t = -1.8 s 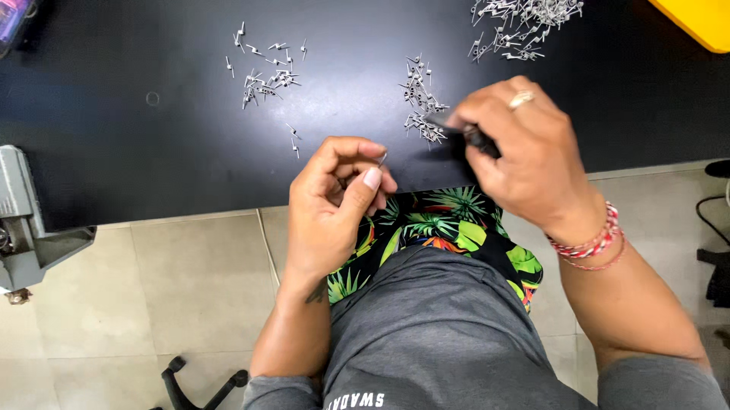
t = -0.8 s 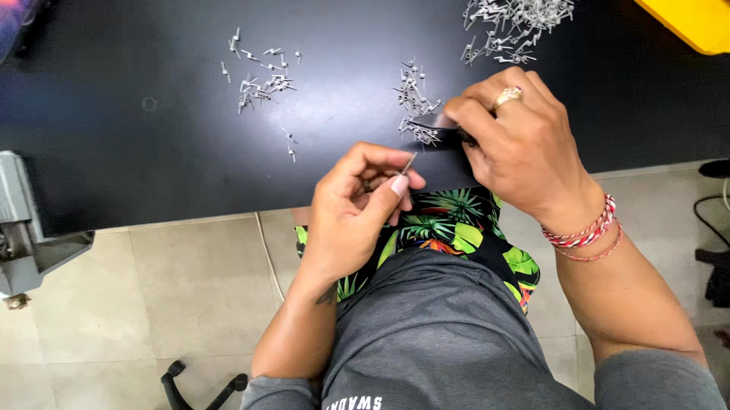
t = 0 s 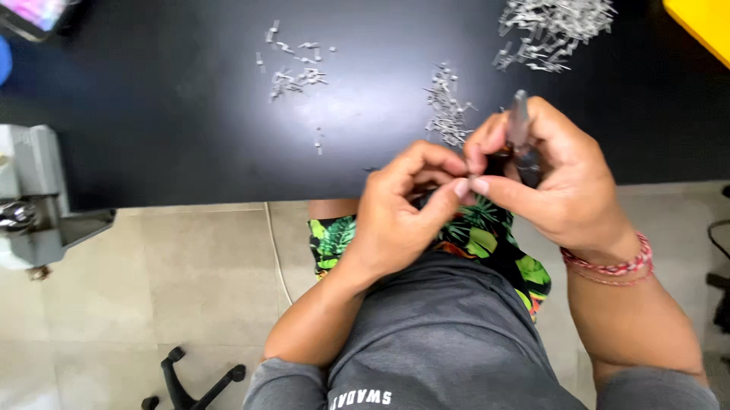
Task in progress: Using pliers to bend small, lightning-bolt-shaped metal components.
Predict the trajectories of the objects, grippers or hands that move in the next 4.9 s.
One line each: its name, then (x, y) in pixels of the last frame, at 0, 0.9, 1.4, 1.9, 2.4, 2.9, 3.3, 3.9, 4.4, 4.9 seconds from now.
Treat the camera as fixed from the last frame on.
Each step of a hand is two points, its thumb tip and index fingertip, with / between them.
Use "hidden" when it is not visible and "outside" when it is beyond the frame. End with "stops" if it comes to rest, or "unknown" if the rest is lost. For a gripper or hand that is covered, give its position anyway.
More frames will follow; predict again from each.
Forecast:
black-handled pliers: (522, 146) (486, 179) (477, 191) (484, 198) (491, 195) (481, 207) (524, 179) (511, 118) (518, 152) (483, 179)
black-handled awl: (427, 194) (411, 202) (386, 188) (400, 200) (405, 211) (394, 212) (358, 200) (368, 171) (412, 201) (406, 202)
small metal spring: (469, 177) (432, 158) (425, 167) (427, 176) (423, 179) (426, 196) (394, 195) hidden hidden hidden
small metal spring: hidden (507, 114) (507, 114) (507, 114) (507, 114) (507, 114) (507, 114) (478, 151) (455, 180) (422, 159)
left hand: (463, 182)/(461, 173) (423, 166)/(426, 161) (417, 165)/(418, 167) (426, 192)/(422, 185) (420, 186)/(419, 164) (421, 200)/(418, 195) (389, 195)/(383, 190) (390, 172)/(389, 151) (449, 184)/(443, 180) (416, 168)/(416, 163)
right hand: (475, 177)/(493, 150) (483, 176)/(459, 152) (479, 196)/(454, 165) (481, 198)/(460, 174) (489, 196)/(467, 167) (485, 197)/(459, 181) (512, 179)/(501, 170) (496, 120)/(496, 112) (465, 173)/(489, 152) (486, 177)/(460, 156)

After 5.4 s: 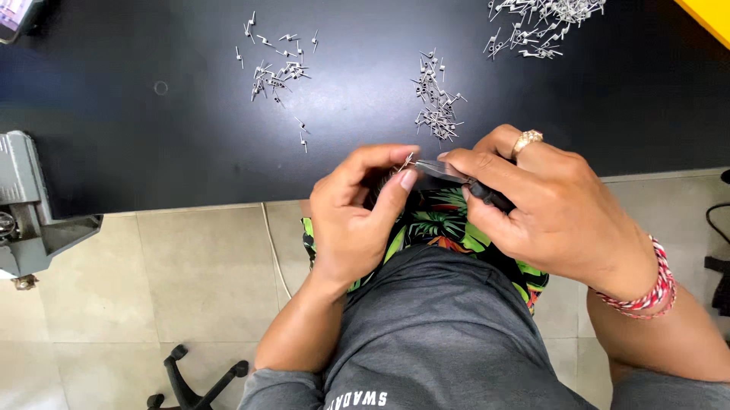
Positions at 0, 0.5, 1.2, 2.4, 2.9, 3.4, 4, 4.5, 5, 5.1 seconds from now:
black-handled pliers: (472, 184) (463, 195) (474, 196) (479, 231) (468, 237) (464, 241) (513, 116) (498, 94) (507, 156) (515, 157)
black-handled awl: (379, 186) (384, 200) (393, 214) (357, 231) hidden hidden (246, 159) (356, 170) (413, 188) (413, 190)
small metal spring: (409, 161) (407, 176) (411, 177) (401, 234) (405, 251) (394, 263) hidden hidden hidden hidden
left hand: (410, 173)/(412, 154) (396, 174)/(397, 172) (405, 183)/(409, 177) (398, 228)/(399, 221) (394, 248)/(399, 243) (383, 255)/(392, 253) (232, 119)/(235, 125) (375, 173)/(377, 144) (442, 183)/(432, 153) (440, 183)/(432, 155)
right hand: (481, 188)/(450, 162) (469, 195)/(440, 177) (479, 191)/(449, 175) (478, 220)/(450, 199) (464, 227)/(439, 216) (465, 226)/(435, 219) (514, 117)/(500, 101) (501, 99)/(488, 80) (466, 166)/(483, 150) (472, 164)/(487, 149)

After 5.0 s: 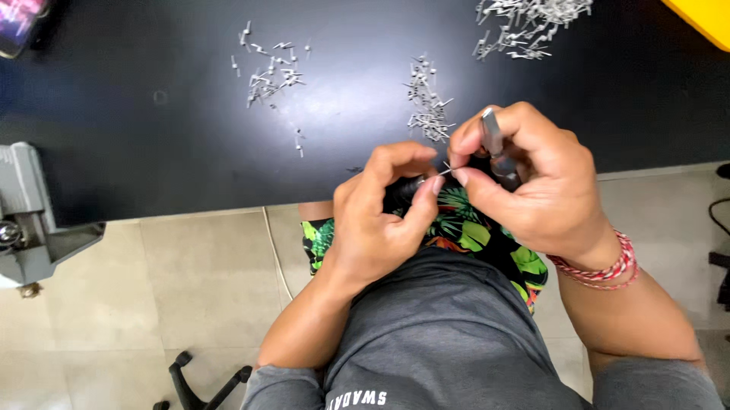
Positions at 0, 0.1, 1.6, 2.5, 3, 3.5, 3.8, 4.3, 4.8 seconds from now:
black-handled pliers: (497, 155) (505, 156) (457, 186) (465, 198) (464, 190) (465, 221) (515, 138) (459, 142) (491, 135)
black-handled awl: (407, 189) (407, 190) (368, 188) (390, 216) (367, 204) (301, 190) (255, 181) (324, 181) (392, 188)
small metal spring: (449, 169) (454, 167) (396, 164) (405, 183) (402, 183) (388, 233) hidden hidden hidden
left hand: (435, 183)/(425, 154) (434, 183)/(425, 156) (400, 177)/(383, 156) (398, 191)/(394, 188) (398, 191)/(396, 186) (384, 231)/(380, 228) (285, 157)/(274, 158) (329, 153)/(328, 147) (416, 176)/(425, 159)
right hand: (458, 166)/(473, 150) (464, 164)/(477, 149) (463, 187)/(432, 159) (465, 194)/(436, 176) (462, 185)/(438, 161) (461, 217)/(438, 192) (514, 139)/(505, 129) (474, 135)/(446, 138) (484, 140)/(471, 126)

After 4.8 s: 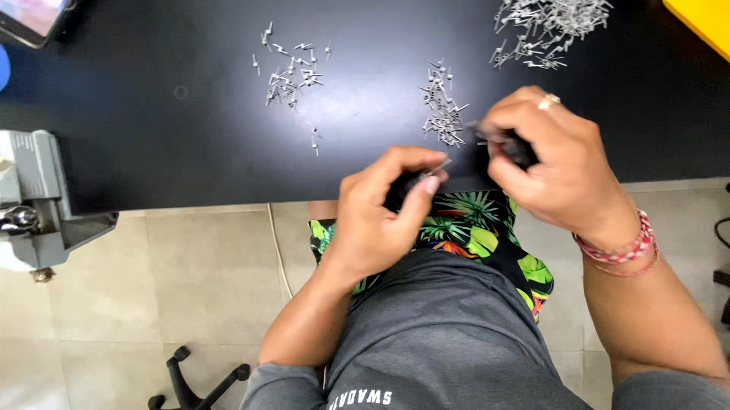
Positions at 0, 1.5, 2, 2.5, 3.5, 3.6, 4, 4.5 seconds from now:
black-handled pliers: (506, 140) (475, 178) (479, 189) (479, 193) (482, 200) (492, 195) (490, 123) (480, 113)
black-handled awl: (407, 188) (398, 205) (387, 188) (390, 200) (396, 222) (391, 221) (300, 176) (365, 184)
small metal spring: hidden (419, 159) (420, 162) (420, 174) (411, 198) (405, 195) hidden hidden
left hand: (431, 177)/(440, 161) (409, 168)/(413, 162) (419, 179)/(419, 158) (419, 188)/(417, 183) (400, 201)/(406, 196) (395, 197)/(401, 192) (305, 144)/(270, 90) (378, 173)/(389, 143)
right hand: (499, 145)/(487, 131) (471, 176)/(450, 152) (485, 190)/(457, 165) (478, 194)/(457, 175) (484, 195)/(460, 177) (490, 191)/(465, 170) (499, 130)/(480, 116) (496, 112)/(475, 105)

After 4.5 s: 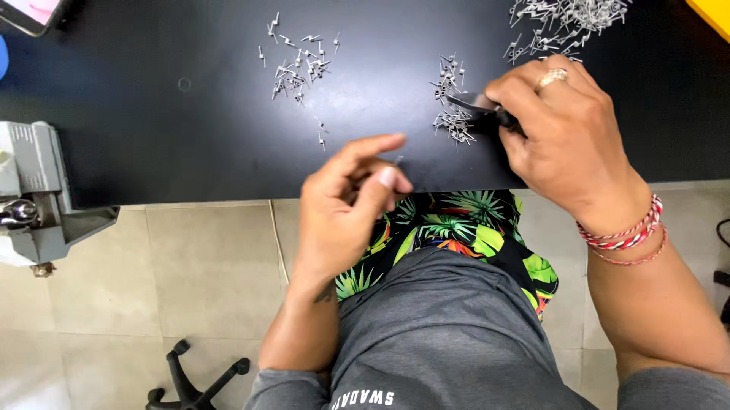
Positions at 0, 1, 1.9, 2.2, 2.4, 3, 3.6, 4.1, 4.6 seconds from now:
black-handled pliers: (495, 112) (564, 95) (542, 152) (515, 163) (512, 164) (507, 183) (509, 194) (512, 189) (506, 224)
black-handled awl: (376, 182) (439, 181) (441, 184) (435, 191) (435, 194) (416, 186) (433, 210) (410, 197) (390, 221)
small metal spring: hidden hidden (468, 136) (455, 140) (457, 142) (450, 157) (452, 175) (445, 172) (440, 223)
left hand: (390, 172)/(401, 141) (467, 170)/(489, 153) (459, 147)/(462, 138) (450, 152)/(447, 145) (450, 153)/(451, 146) (452, 175)/(440, 156) (444, 179)/(447, 177) (440, 184)/(438, 174) (435, 219)/(436, 217)
right hand: (511, 110)/(491, 103) (533, 99)/(546, 79) (513, 162)/(507, 134) (516, 163)/(491, 137) (514, 162)/(489, 144) (515, 183)/(487, 161) (515, 188)/(487, 177) (519, 182)/(493, 159) (506, 211)/(481, 196)

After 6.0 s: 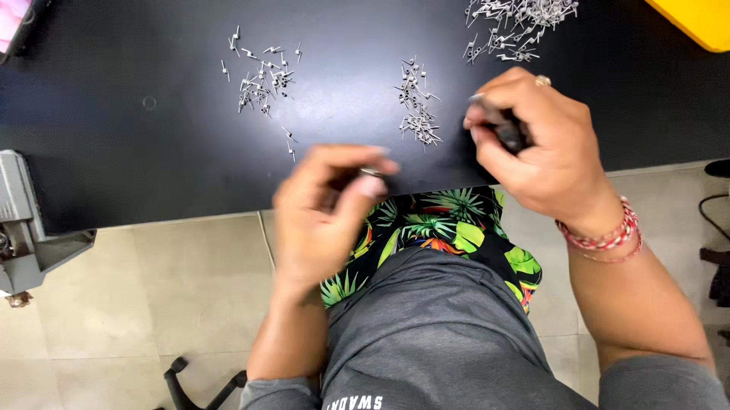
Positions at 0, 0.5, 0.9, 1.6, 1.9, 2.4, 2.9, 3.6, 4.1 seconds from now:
black-handled pliers: (500, 122) (503, 178) (466, 179) (458, 182) (456, 189) (463, 192) (475, 191) (463, 226) (463, 240)
black-handled awl: (350, 181) (409, 200) (375, 209) (364, 189) (372, 200) (376, 202) (387, 216) (349, 235) hidden
small metal spring: hidden (445, 181) (390, 160) (398, 160) (399, 173) (402, 176) (398, 181) (401, 232) (397, 258)
left hand: (376, 178)/(376, 158) (438, 191)/(425, 163) (377, 169)/(385, 162) (392, 172)/(394, 157) (387, 169)/(391, 172) (401, 193)/(393, 191) (396, 187)/(391, 151) (395, 224)/(393, 224) (391, 252)/(392, 248)
right hand: (479, 125)/(478, 119) (449, 187)/(470, 168) (461, 177)/(434, 154) (463, 181)/(434, 160) (458, 191)/(430, 171) (462, 191)/(437, 176) (476, 186)/(448, 165) (465, 218)/(438, 199) (463, 239)/(441, 221)

